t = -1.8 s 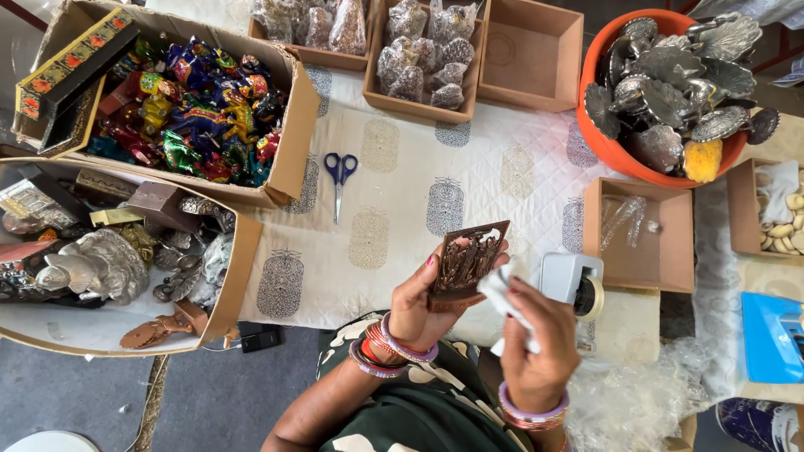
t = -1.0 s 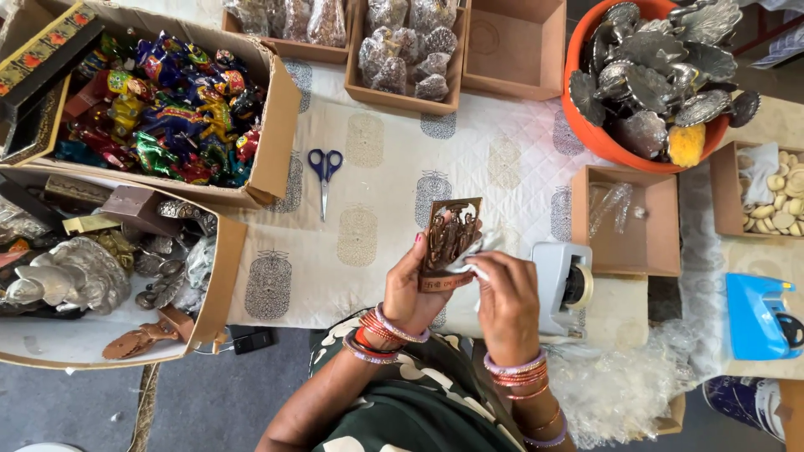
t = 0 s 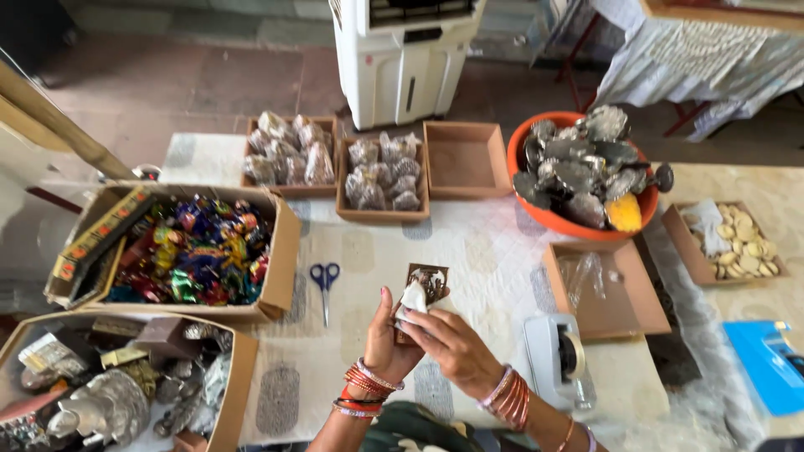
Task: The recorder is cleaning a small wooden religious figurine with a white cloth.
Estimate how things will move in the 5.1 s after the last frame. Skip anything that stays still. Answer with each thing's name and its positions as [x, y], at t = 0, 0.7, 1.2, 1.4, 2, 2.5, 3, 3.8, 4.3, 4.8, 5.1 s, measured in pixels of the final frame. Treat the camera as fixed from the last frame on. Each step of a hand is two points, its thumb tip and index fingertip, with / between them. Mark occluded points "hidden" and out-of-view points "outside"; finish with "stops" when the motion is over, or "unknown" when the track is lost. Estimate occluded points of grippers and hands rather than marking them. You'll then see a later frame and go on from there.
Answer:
left hand: [383, 290]/[429, 289] [414, 266]/[454, 269] [397, 279]/[420, 271] [393, 281]/[421, 275] [399, 289]/[431, 281] [385, 289]/[412, 271] [389, 292]/[415, 278] [393, 293]/[432, 289] [384, 289]/[426, 285] [383, 288]/[423, 279] [397, 296]/[427, 281]
right hand: [431, 337]/[412, 315] [460, 291]/[442, 264] [442, 312]/[417, 292] [447, 292]/[419, 278] [455, 296]/[436, 276] [444, 314]/[420, 304] [439, 331]/[415, 313] [448, 295]/[427, 269] [441, 329]/[418, 307] [441, 341]/[416, 329] [479, 293]/[463, 273]

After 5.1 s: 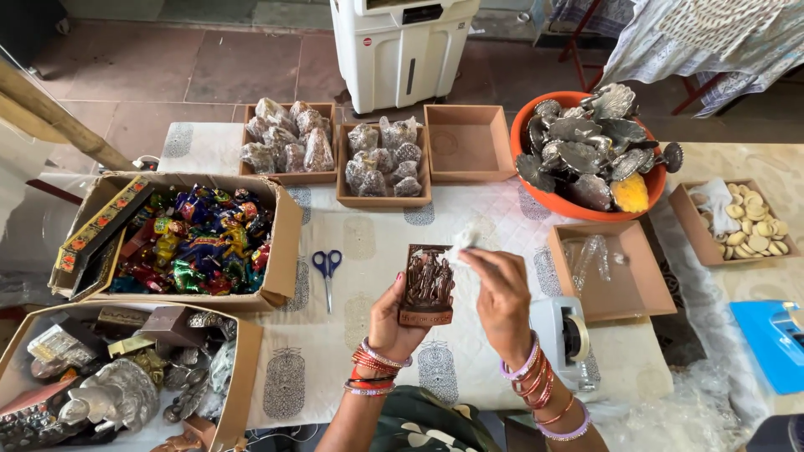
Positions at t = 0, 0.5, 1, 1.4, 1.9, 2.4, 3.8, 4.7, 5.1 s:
right hand: [480, 271]/[464, 251] [458, 318]/[441, 302] [440, 318]/[425, 298] [424, 333]/[408, 315] [426, 327]/[413, 306] [441, 292]/[425, 279] [462, 268]/[444, 252] [457, 274]/[440, 258] [449, 275]/[433, 259]

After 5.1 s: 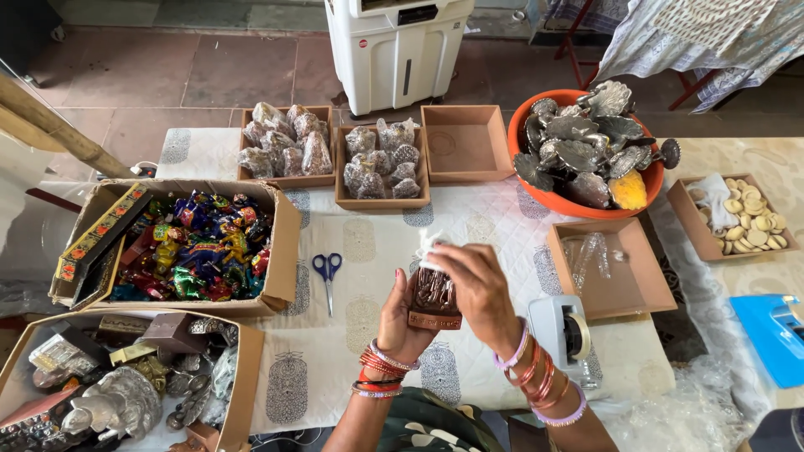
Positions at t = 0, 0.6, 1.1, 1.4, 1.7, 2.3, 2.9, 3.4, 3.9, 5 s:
left hand: [396, 270]/[438, 267] [384, 270]/[426, 261] [383, 267]/[423, 257] [389, 269]/[428, 260] [393, 267]/[434, 266] [381, 270]/[428, 258] [384, 270]/[428, 259] [384, 278]/[427, 275] [385, 271]/[431, 273] [381, 276]/[423, 265]
right hand: [445, 274]/[429, 258] [445, 313]/[422, 297] [443, 310]/[426, 301] [449, 312]/[429, 299] [447, 317]/[429, 301] [455, 322]/[436, 310] [453, 325]/[433, 309] [437, 334]/[417, 318] [436, 322]/[416, 307] [455, 280]/[441, 252]

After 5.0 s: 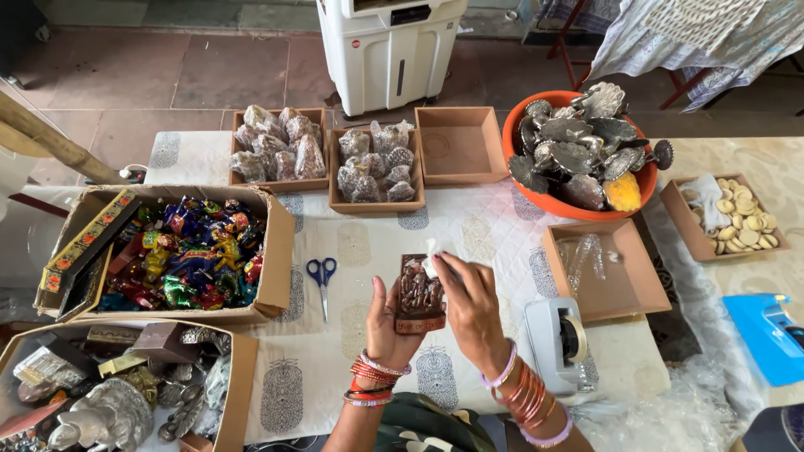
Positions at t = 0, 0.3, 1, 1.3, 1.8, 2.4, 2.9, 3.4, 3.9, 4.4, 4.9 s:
left hand: [374, 280]/[417, 269] [394, 280]/[422, 280] [411, 287]/[433, 273] [412, 291]/[431, 272] [416, 293]/[442, 278] [397, 285]/[427, 278] [394, 288]/[429, 282] [386, 289]/[414, 269] [380, 289]/[407, 268] [384, 283]/[420, 271] [377, 280]/[405, 261]
right hand: [449, 285]/[435, 256] [421, 288]/[413, 265] [432, 287]/[428, 267] [432, 285]/[425, 271] [448, 267]/[434, 253] [431, 279]/[419, 268] [427, 291]/[413, 275] [446, 280]/[433, 257] [440, 278]/[425, 267] [451, 272]/[436, 255] [442, 289]/[429, 276]

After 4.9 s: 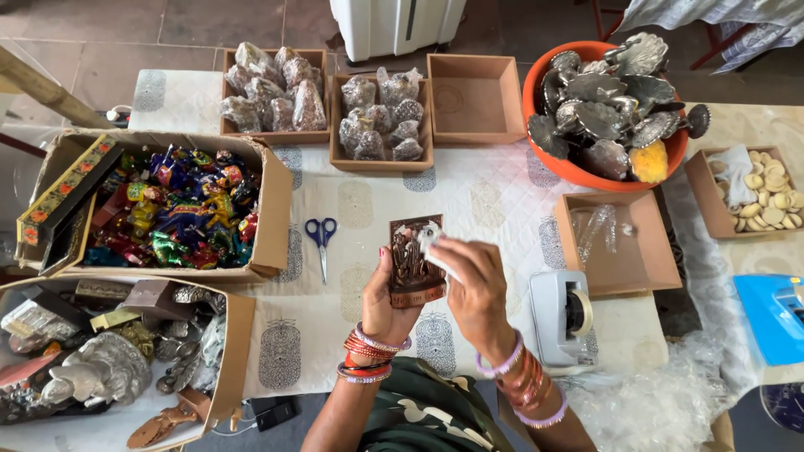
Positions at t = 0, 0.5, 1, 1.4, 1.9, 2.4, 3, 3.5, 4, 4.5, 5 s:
left hand: [378, 251]/[409, 231] [373, 247]/[407, 230] [379, 247]/[413, 235] [381, 247]/[415, 234] [389, 250]/[423, 240] [391, 249]/[421, 242] [398, 255]/[430, 252] [397, 256]/[429, 258] [393, 252]/[435, 256] [380, 247]/[430, 248] [379, 248]/[425, 242]
right hand: [447, 264]/[435, 250] [452, 276]/[436, 267] [450, 285]/[437, 277] [455, 279]/[442, 271] [439, 292]/[429, 282] [445, 287]/[430, 275] [439, 282]/[428, 270] [442, 275]/[429, 262] [433, 288]/[417, 277] [431, 287]/[414, 274] [436, 284]/[420, 270]

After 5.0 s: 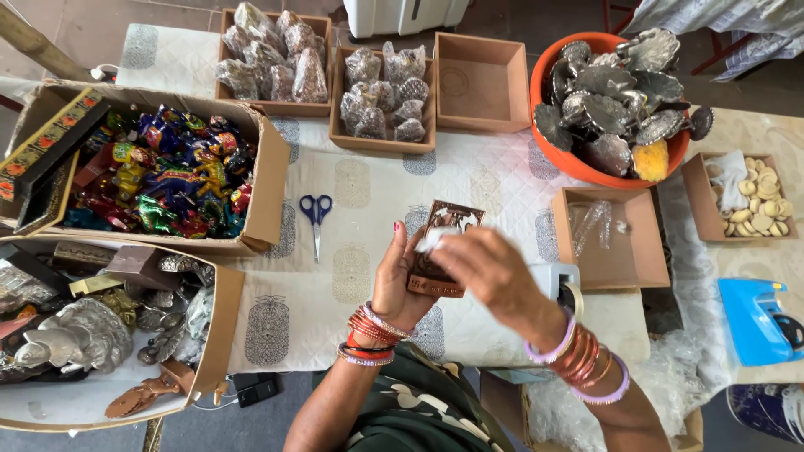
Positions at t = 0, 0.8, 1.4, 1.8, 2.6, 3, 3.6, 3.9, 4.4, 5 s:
left hand: [391, 226]/[437, 224] [406, 224]/[455, 223] [393, 218]/[445, 215] [392, 220]/[445, 215] [385, 221]/[436, 213] [387, 220]/[437, 211] [382, 219]/[431, 209] [386, 216]/[436, 206] [389, 217]/[440, 206] [398, 215]/[448, 209]
right hand: [449, 268]/[435, 252] [449, 281]/[427, 263] [462, 280]/[438, 259] [453, 279]/[430, 260] [456, 282]/[432, 260] [454, 285]/[431, 263] [502, 259]/[484, 237] [490, 269]/[472, 251] [477, 275]/[451, 257] [454, 273]/[429, 255]

